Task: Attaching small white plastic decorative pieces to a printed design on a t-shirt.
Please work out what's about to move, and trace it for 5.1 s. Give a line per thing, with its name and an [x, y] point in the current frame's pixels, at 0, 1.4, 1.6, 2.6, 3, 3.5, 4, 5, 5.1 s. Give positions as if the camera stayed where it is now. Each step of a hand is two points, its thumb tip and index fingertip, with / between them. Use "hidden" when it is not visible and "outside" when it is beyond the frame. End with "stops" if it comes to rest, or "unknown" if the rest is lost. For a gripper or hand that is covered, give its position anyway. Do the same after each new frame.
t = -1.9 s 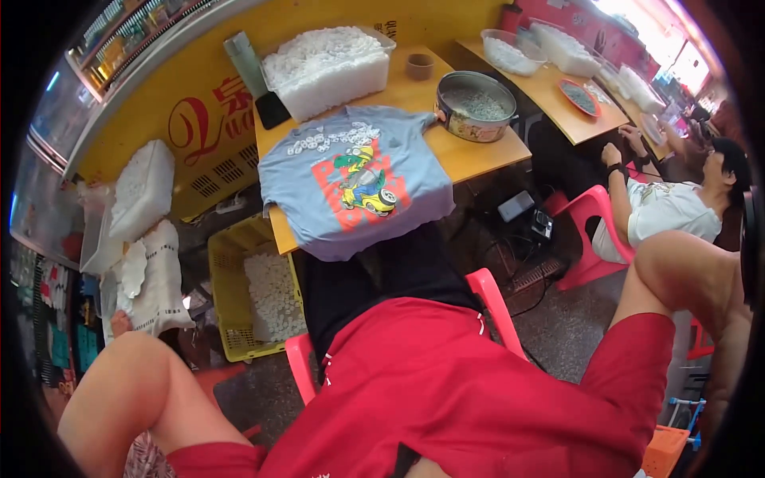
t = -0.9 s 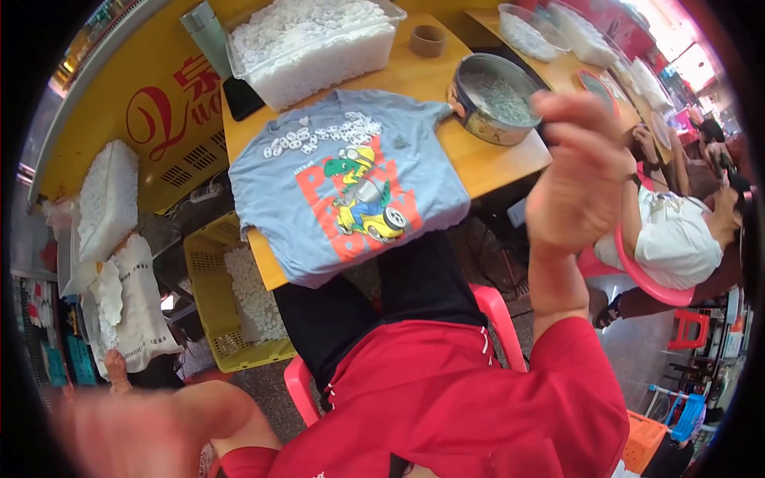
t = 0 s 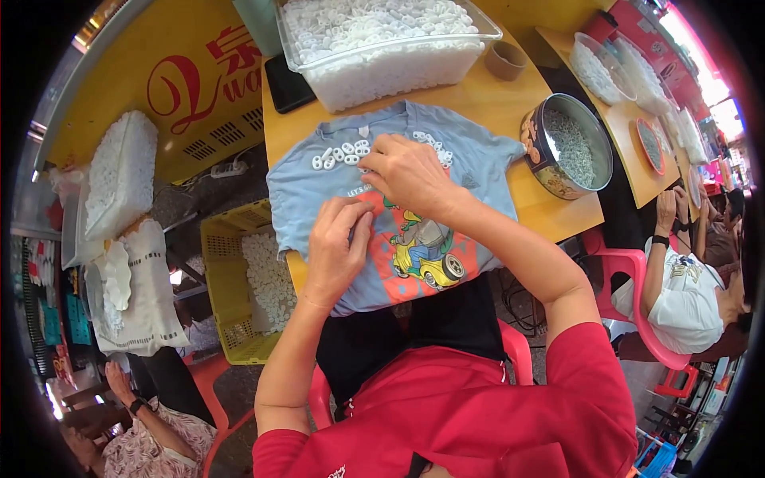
small white plastic piece with holes: hidden [414, 235] [422, 237] [442, 241] [434, 238] [433, 240] [434, 239] stops
left hand: [368, 218]/[368, 208] [413, 245]/[414, 238] [417, 243]/[416, 237] [440, 250]/[443, 242] [429, 243]/[431, 238] stops
right hand: [370, 175]/[369, 166] [425, 238]/[420, 230] [435, 244]/[428, 235] [458, 239]/[459, 234] [485, 192]/[488, 186] [485, 198]/[486, 189] [488, 194]/[490, 188] [472, 198]/[478, 193] [471, 198]/[476, 192]

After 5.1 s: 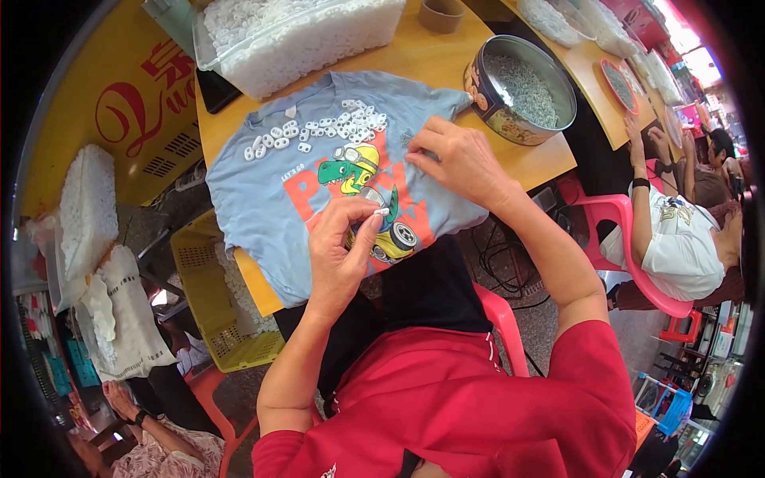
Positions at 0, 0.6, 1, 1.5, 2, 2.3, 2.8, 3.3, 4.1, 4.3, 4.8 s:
small white plastic piece with holes: [382, 212] [384, 212] [382, 212] [365, 206] [366, 206] [366, 205] [367, 207] [367, 207] [361, 203] stops
tiny metal clip: hidden hidden hidden hidden hidden hidden hidden [416, 154] [364, 193] stops
left hand: [375, 219]/[377, 211] [377, 220]/[378, 212] [376, 219]/[376, 212] [363, 212]/[358, 206] [364, 211]/[359, 202] [365, 212]/[361, 203] [366, 213]/[362, 203] [365, 214]/[363, 204] [361, 212]/[359, 204] stops
right hand: [416, 158]/[421, 151] [411, 160]/[413, 152] [414, 160]/[417, 153] [417, 158]/[418, 152] [417, 153]/[421, 146] [422, 157]/[425, 151] [428, 155]/[433, 147] [432, 155]/[424, 148] [372, 196]/[366, 178] stops

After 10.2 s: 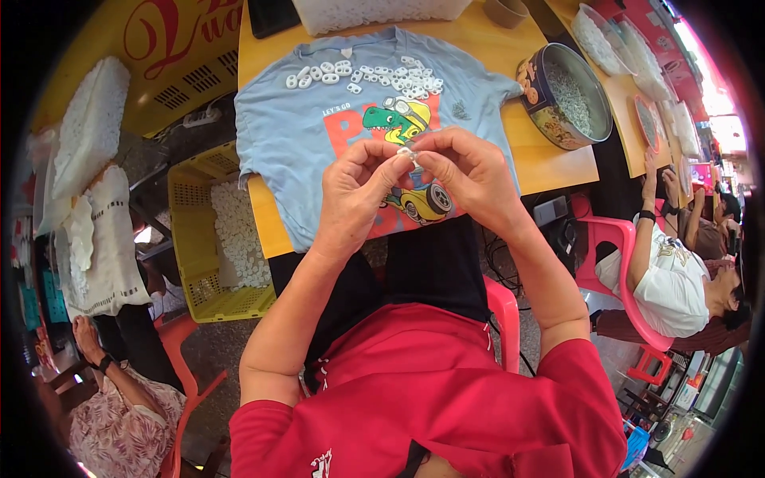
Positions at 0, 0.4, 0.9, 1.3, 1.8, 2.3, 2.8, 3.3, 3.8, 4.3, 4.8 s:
small white plastic piece with holes: [405, 153] [411, 152] [410, 156] [406, 157] [403, 167] [393, 163] [390, 159] [391, 157] [395, 158] [390, 157] [380, 149]
left hand: [404, 160]/[404, 154] [410, 162]/[414, 166] [406, 166]/[409, 169] [407, 165]/[409, 171] [395, 164]/[400, 181] [380, 158]/[389, 183] [382, 158]/[387, 179] [384, 156]/[386, 175] [383, 155]/[392, 177] [379, 154]/[390, 175] [371, 150]/[379, 172]
right hand: [425, 157]/[416, 143] [432, 156]/[431, 145] [424, 164]/[432, 158] [420, 164]/[428, 160] [419, 175]/[425, 170] [414, 175]/[419, 164] [406, 167]/[412, 166] [402, 163]/[407, 171] [408, 163]/[416, 161] [400, 158]/[403, 158] [390, 158]/[394, 161]

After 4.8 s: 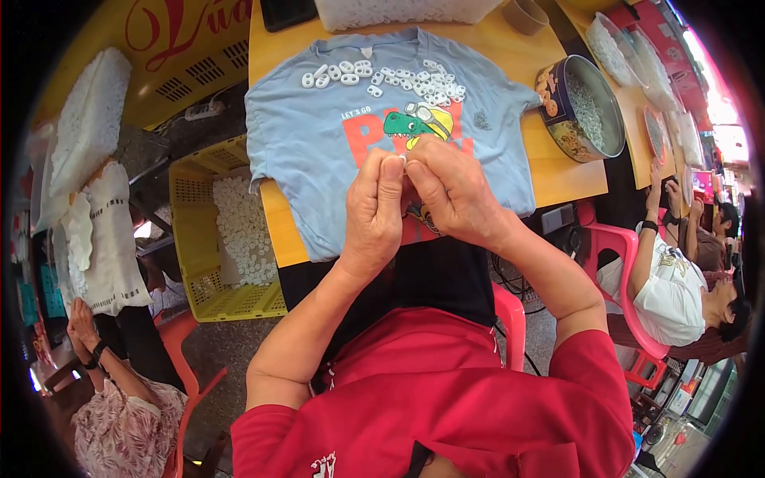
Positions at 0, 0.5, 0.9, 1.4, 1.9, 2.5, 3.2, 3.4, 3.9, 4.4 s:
small white plastic piece with holes: [403, 159] [415, 165] [400, 157] [407, 158] [413, 167] [400, 160] [404, 168] [406, 171] [412, 172] [406, 169]
tiny metal clip: hidden hidden hidden hidden hidden [406, 160] [418, 174] [421, 175] [421, 174] [436, 158]
left hand: [395, 160]/[401, 183] [406, 166]/[414, 183] [397, 162]/[403, 181] [399, 161]/[406, 185] [406, 167]/[408, 188] [386, 157]/[403, 179] [403, 175]/[408, 182] [407, 177]/[412, 182] [412, 181]/[419, 179] [407, 177]/[410, 184]
right hand: [413, 170]/[417, 173] [427, 164]/[436, 169] [406, 166]/[419, 170] [441, 155]/[441, 150] [424, 178]/[434, 173] [419, 157]/[420, 177] [430, 176]/[426, 168] [433, 173]/[431, 170] [430, 177]/[437, 170] [442, 167]/[440, 163]

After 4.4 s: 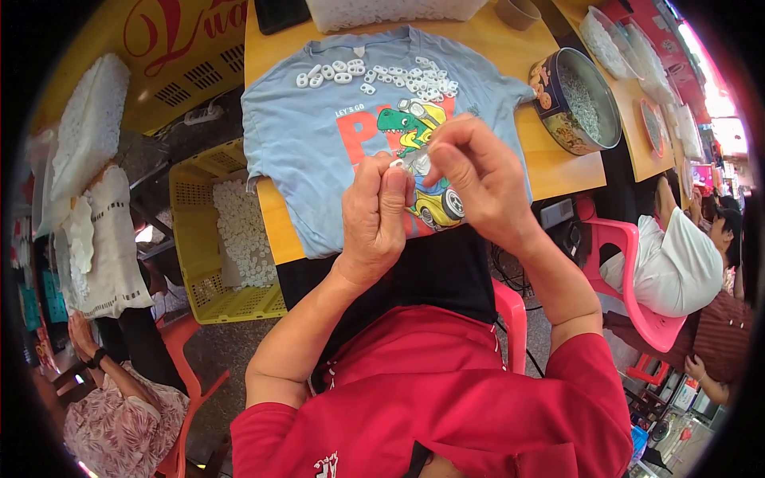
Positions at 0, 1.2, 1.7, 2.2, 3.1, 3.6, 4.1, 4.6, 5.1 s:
small white plastic piece with holes: [397, 164] [408, 167] [410, 166] [413, 167] [421, 164] [424, 168] [415, 160] [407, 154] [405, 153]
tiny metal clip: [427, 151] [417, 170] [419, 168] [421, 166] hidden hidden hidden [418, 160] [426, 139]
left hand: [399, 171]/[402, 179] [406, 176]/[415, 179] [408, 175]/[415, 179] [412, 176]/[418, 182] [419, 175]/[420, 182] [424, 179]/[424, 181] [417, 167]/[418, 174] [406, 160]/[412, 173] [402, 158]/[412, 173]

